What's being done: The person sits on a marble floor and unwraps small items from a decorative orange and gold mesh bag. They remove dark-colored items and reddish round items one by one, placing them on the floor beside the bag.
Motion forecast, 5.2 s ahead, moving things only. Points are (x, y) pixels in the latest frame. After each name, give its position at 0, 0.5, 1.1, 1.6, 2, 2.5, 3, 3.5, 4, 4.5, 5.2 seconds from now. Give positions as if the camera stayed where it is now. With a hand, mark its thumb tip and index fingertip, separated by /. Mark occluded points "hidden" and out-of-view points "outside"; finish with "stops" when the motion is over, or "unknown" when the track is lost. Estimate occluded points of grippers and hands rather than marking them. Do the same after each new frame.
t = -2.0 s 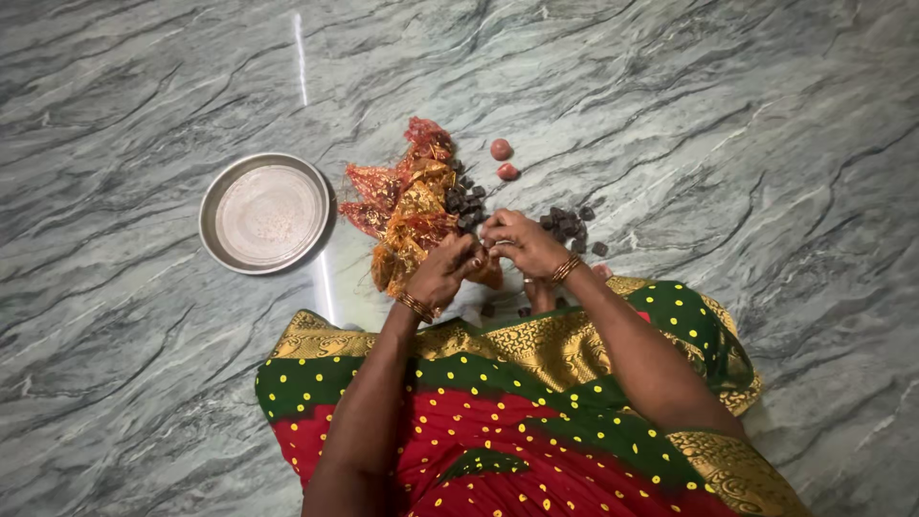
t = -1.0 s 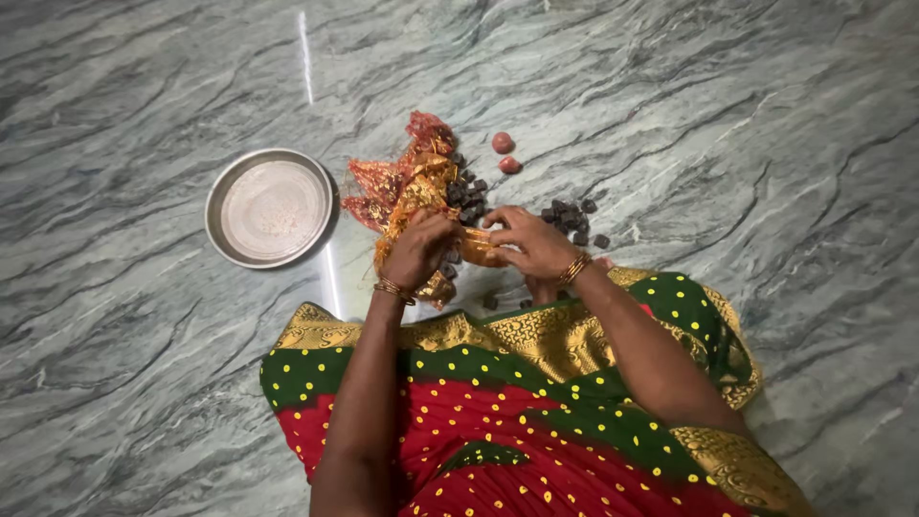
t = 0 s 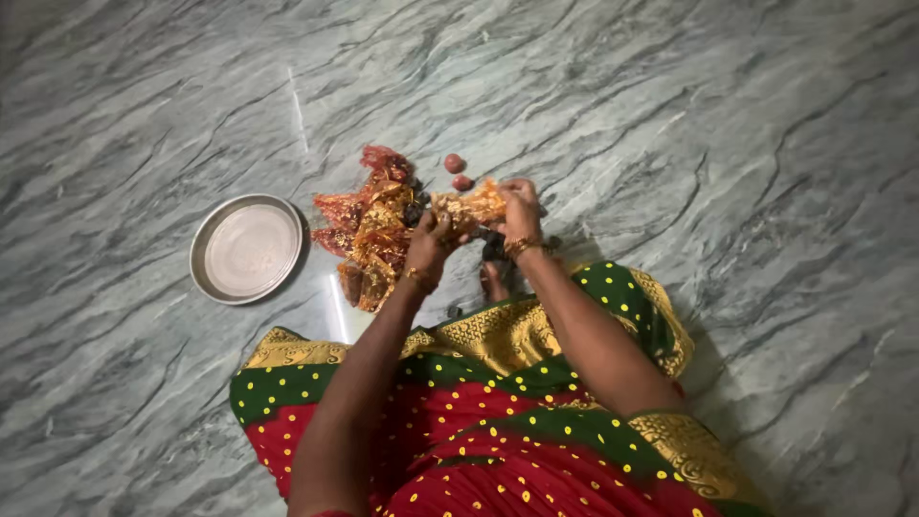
orange and gold mesh pouch: (471, 208) (510, 208) (513, 216) (510, 210) (508, 213) (491, 207) (187, 335) hidden hidden hidden hidden
orange and gold mesh pouch: hidden hidden hidden hidden hidden (380, 277) (380, 277) (380, 277) (384, 271) (400, 232) (410, 228)
left hand: (446, 217)/(449, 204) (508, 212)/(513, 205) (509, 209)/(503, 207) (512, 199)/(506, 195) (506, 193)/(503, 189) (471, 180)/(467, 161) (171, 355)/(160, 330) (330, 442)/(338, 428) (311, 437)/(327, 423) (181, 419)/(167, 414) (412, 250)/(402, 238)
right hand: (502, 187)/(503, 185) (516, 198)/(509, 202) (526, 201)/(511, 205) (532, 204)/(511, 207) (498, 203)/(521, 210) (525, 194)/(520, 210) (539, 190)/(522, 200) (468, 210)/(468, 215) (393, 272)/(402, 261) (419, 220)/(419, 219) (416, 242)/(427, 220)

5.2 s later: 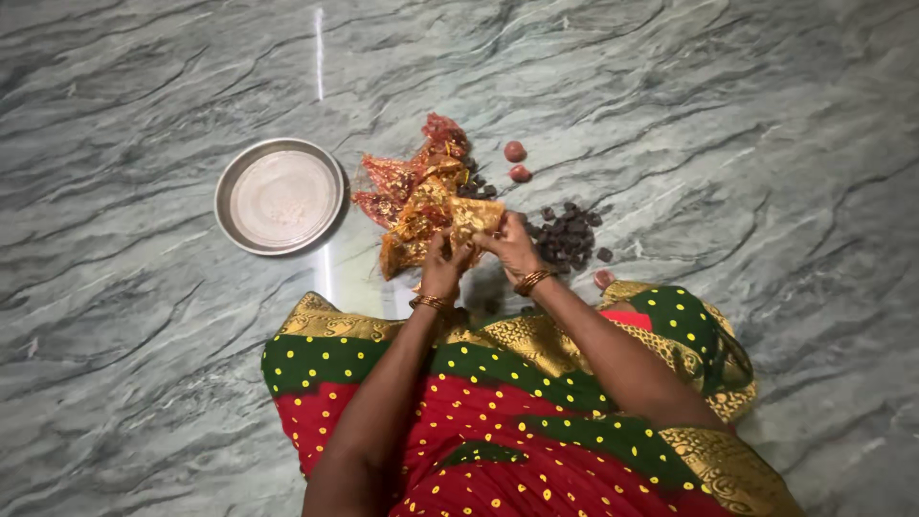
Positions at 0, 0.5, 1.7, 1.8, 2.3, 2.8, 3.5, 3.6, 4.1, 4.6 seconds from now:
orange and gold mesh pouch: (474, 221) (465, 246) (469, 242) (471, 243) (471, 248) (460, 254) (485, 238) (489, 239) (526, 214) (565, 222)
left hand: (471, 243)/(461, 229) (455, 228)/(459, 237) (451, 232)/(452, 231) (454, 230)/(455, 233) (460, 236)/(459, 235) (437, 229)/(437, 225) (461, 228)/(463, 226) (455, 223)/(459, 221) (500, 205)/(504, 201) (568, 203)/(575, 201)
right hand: (478, 237)/(489, 215) (473, 252)/(477, 235) (487, 239)/(494, 233) (484, 241)/(494, 235) (488, 247)/(479, 233) (488, 270)/(475, 252) (494, 237)/(495, 233) (496, 230)/(502, 229) (562, 200)/(554, 198) (555, 197)/(536, 198)

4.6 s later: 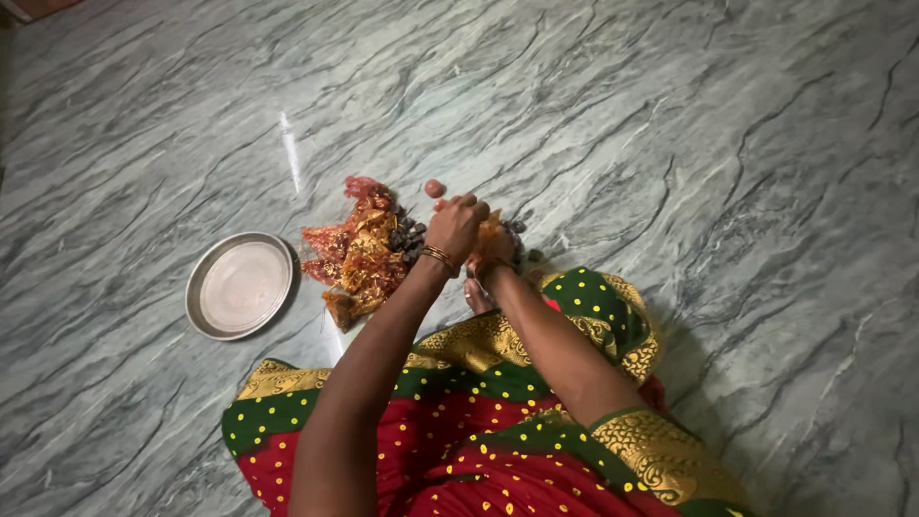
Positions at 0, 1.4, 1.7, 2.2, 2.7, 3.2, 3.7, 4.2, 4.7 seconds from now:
orange and gold mesh pouch: (488, 237) (414, 230) (160, 407) hidden hidden hidden hidden hidden hidden
orange and gold mesh pouch: (391, 321) (391, 321) (391, 321) (391, 321) (377, 319) (398, 274) stops
left hand: (474, 220)/(482, 216) (388, 234)/(372, 202) (151, 429)/(124, 433) (326, 475)/(327, 458) (297, 479)/(293, 468) (377, 290)/(377, 283) (389, 273)/(384, 264) (383, 272)/(380, 266) (380, 271)/(377, 266)
right hand: (484, 216)/(471, 221) (511, 205)/(507, 217) (501, 225)/(500, 226) (461, 248)/(456, 239) (392, 329)/(378, 308) (422, 260)/(406, 257) (409, 273)/(409, 257) (417, 261)/(420, 259) (416, 265)/(419, 259)

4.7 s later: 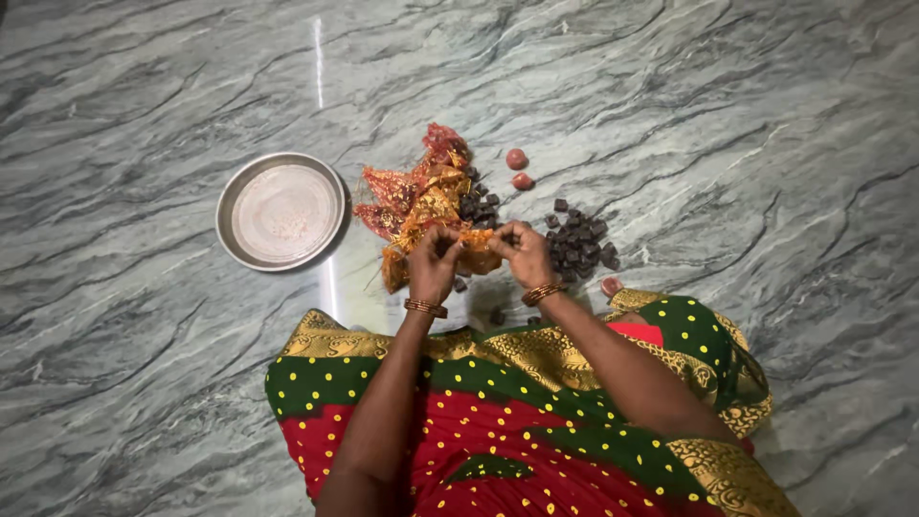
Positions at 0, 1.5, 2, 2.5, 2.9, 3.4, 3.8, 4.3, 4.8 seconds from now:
orange and gold mesh pouch: (478, 250) (478, 257) (477, 261) (478, 261) (489, 258) (518, 255) (534, 215) (572, 206) (603, 218)
left hand: (459, 241)/(458, 234) (467, 254)/(465, 243) (462, 256)/(470, 246) (475, 260)/(475, 247) (460, 249)/(466, 243) (497, 232)/(497, 217) (497, 225)/(501, 223) (558, 200)/(555, 189) (605, 207)/(603, 202)
right hand: (490, 240)/(494, 234) (493, 251)/(487, 242) (496, 254)/(485, 247) (500, 259)/(491, 248) (505, 258)/(509, 249) (512, 240)/(514, 222) (542, 204)/(543, 195) (574, 190)/(570, 184) (591, 190)/(572, 174)

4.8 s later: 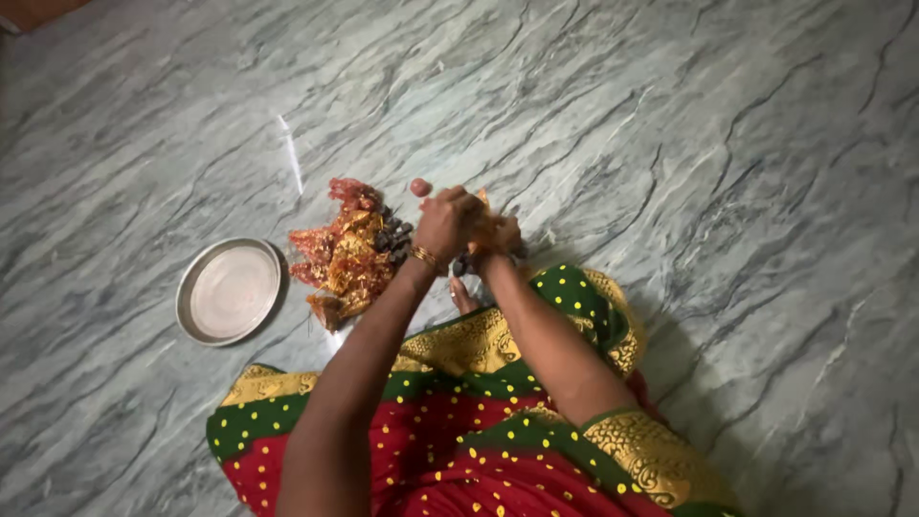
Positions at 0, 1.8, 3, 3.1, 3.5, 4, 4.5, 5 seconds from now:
orange and gold mesh pouch: (487, 225) (192, 350) hidden hidden (227, 516) stops
orange and gold mesh pouch: hidden (347, 297) (347, 301) (352, 293) (366, 272) (378, 280) (401, 252) (363, 275)
left hand: (480, 216)/(477, 212) (182, 365)/(174, 358) (342, 493)/(348, 482) (334, 496)/(339, 485) (222, 375)/(212, 365) (385, 273)/(387, 268) (362, 267)/(354, 252) (371, 275)/(370, 268)
right hand: (500, 201)/(479, 192) (493, 216)/(496, 213) (394, 304)/(378, 303) (394, 294)/(386, 294) (395, 264)/(395, 261) (413, 270)/(412, 262) (430, 245)/(427, 239) (405, 262)/(407, 254)

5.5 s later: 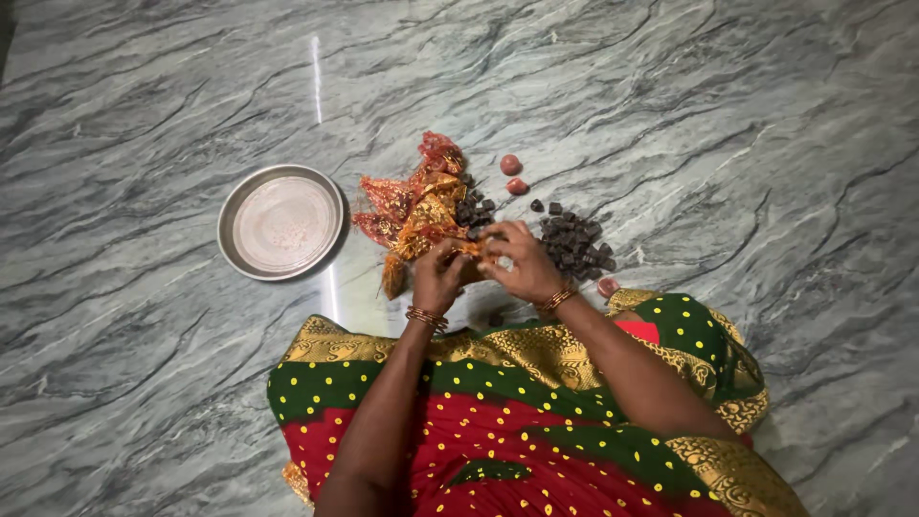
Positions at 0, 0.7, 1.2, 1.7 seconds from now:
orange and gold mesh pouch: (472, 256) (491, 247) (566, 232) (578, 228)
left hand: (465, 256)/(466, 249) (461, 248)/(462, 242) (559, 208)/(557, 206) (573, 210)/(584, 199)
right hand: (485, 267)/(489, 255) (514, 229)/(504, 241) (553, 207)/(537, 204) (560, 213)/(546, 204)

